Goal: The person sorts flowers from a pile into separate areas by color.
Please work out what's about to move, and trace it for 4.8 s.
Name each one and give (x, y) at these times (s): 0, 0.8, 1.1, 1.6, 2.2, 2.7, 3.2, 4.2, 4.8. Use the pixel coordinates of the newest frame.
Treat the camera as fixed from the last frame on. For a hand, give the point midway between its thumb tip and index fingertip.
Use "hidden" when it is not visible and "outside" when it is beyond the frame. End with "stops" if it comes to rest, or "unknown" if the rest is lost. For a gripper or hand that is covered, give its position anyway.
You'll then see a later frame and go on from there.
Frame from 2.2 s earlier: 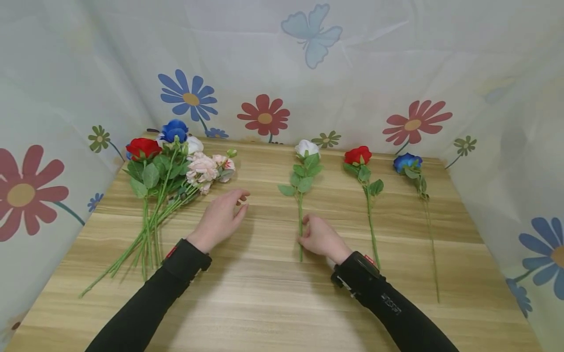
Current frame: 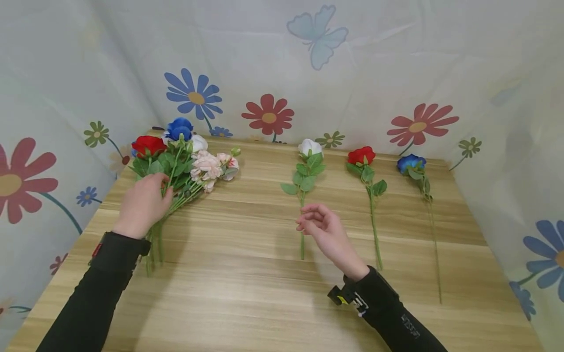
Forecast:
royal blue rose: (171, 174) (171, 174) (172, 173) (171, 173) (175, 169) (181, 159) (194, 152) (261, 173) (280, 183)
left hand: (179, 185) (177, 183) (179, 193) (175, 195) (180, 181) (185, 168) (203, 162) (270, 183) (288, 192)
right hand: (306, 216) (304, 217) (305, 217) (305, 217) (304, 218) (303, 219) (302, 219) (296, 222) (295, 222)

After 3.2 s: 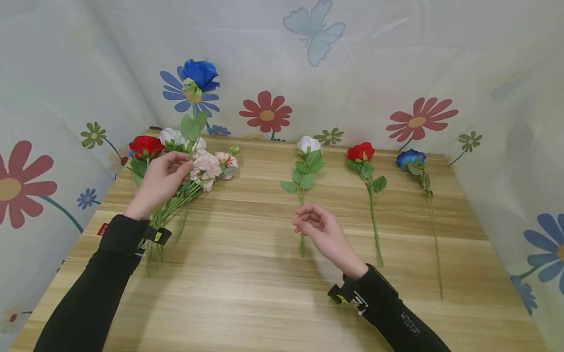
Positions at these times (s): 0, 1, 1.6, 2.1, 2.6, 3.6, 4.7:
royal blue rose: (191, 152) (259, 172) (278, 182) (281, 184) (308, 186) (402, 190) (428, 202)
left hand: (200, 162) (269, 181) (287, 190) (290, 192) (269, 194) (225, 189) (220, 192)
right hand: (302, 217) (296, 221) (294, 221) (297, 221) (319, 220) (405, 221) (440, 235)

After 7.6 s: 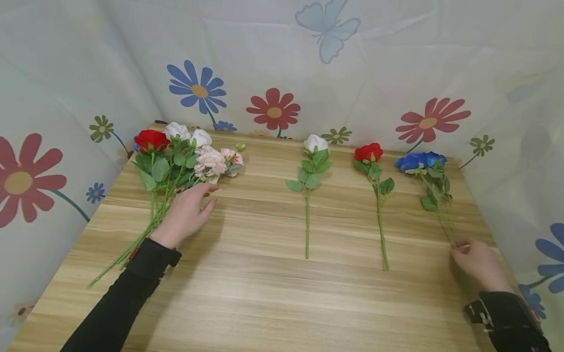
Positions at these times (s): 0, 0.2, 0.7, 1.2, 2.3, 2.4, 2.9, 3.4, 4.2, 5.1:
pale pink flower sprig: (195, 182) (195, 182) (195, 182) (195, 182) (195, 182) (195, 182) (195, 182) (184, 199) (181, 195) (188, 180)
left hand: (224, 192) (224, 192) (218, 188) (201, 185) (185, 200) (185, 201) (185, 204) (180, 208) (174, 204) (186, 186)
right hand: (456, 245) (455, 244) (450, 230) (411, 208) (340, 196) (337, 196) (329, 198) (326, 199) stops

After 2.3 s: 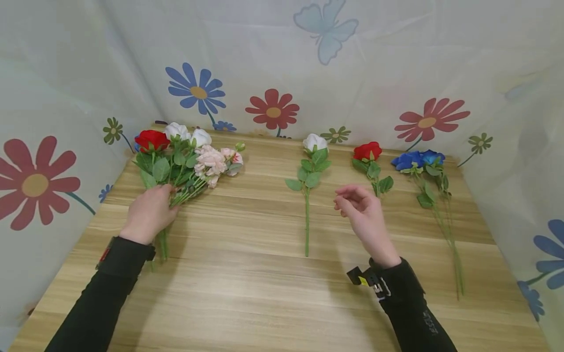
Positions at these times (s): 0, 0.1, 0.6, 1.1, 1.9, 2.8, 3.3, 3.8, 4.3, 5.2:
pale pink flower sprig: (184, 195) (184, 195) (184, 195) (183, 195) (181, 189) (186, 177) (191, 174) (206, 179) (230, 184) (256, 192)
left hand: (186, 199) (186, 200) (185, 203) (180, 207) (175, 203) (187, 185) (198, 183) (215, 187) (239, 190) (263, 195)
right hand: (339, 194) (336, 194) (329, 196) (325, 197) (326, 199) stops

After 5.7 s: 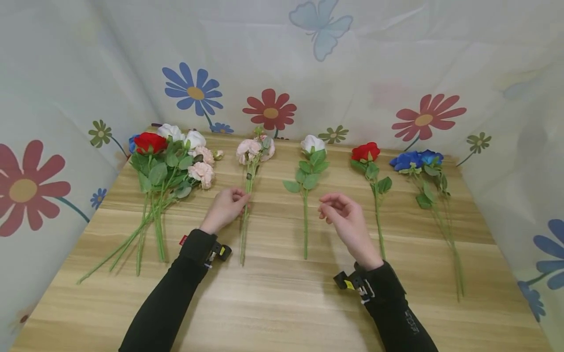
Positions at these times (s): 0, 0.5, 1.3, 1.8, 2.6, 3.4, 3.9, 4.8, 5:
left hand: (255, 197) (249, 196) (248, 200) (244, 195) (196, 185) (147, 185) (150, 196) (157, 204) (154, 204)
right hand: (325, 202) (326, 202) (327, 201) (326, 203) (299, 194) (262, 190) (247, 197) (245, 203) (245, 203)

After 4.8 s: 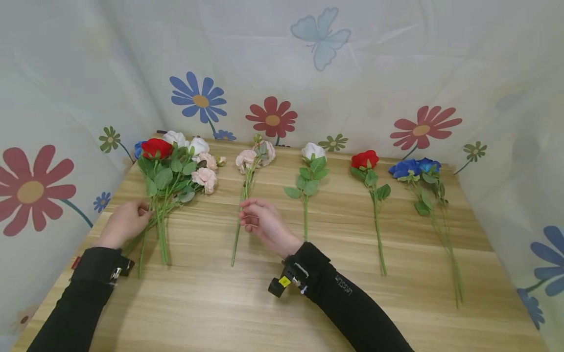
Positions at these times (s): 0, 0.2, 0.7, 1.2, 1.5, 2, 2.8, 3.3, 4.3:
red rose: (150, 200) (149, 198) (143, 187) (136, 172) (142, 162) (184, 151) (256, 168) (278, 179) (292, 190)
left hand: (161, 208) (158, 208) (152, 198) (145, 185) (153, 175) (194, 164) (266, 178) (285, 186) (298, 192)
right hand: (247, 207) (247, 207) (249, 208) (252, 207) (263, 201) (286, 194) (300, 199) (296, 207) (292, 217)

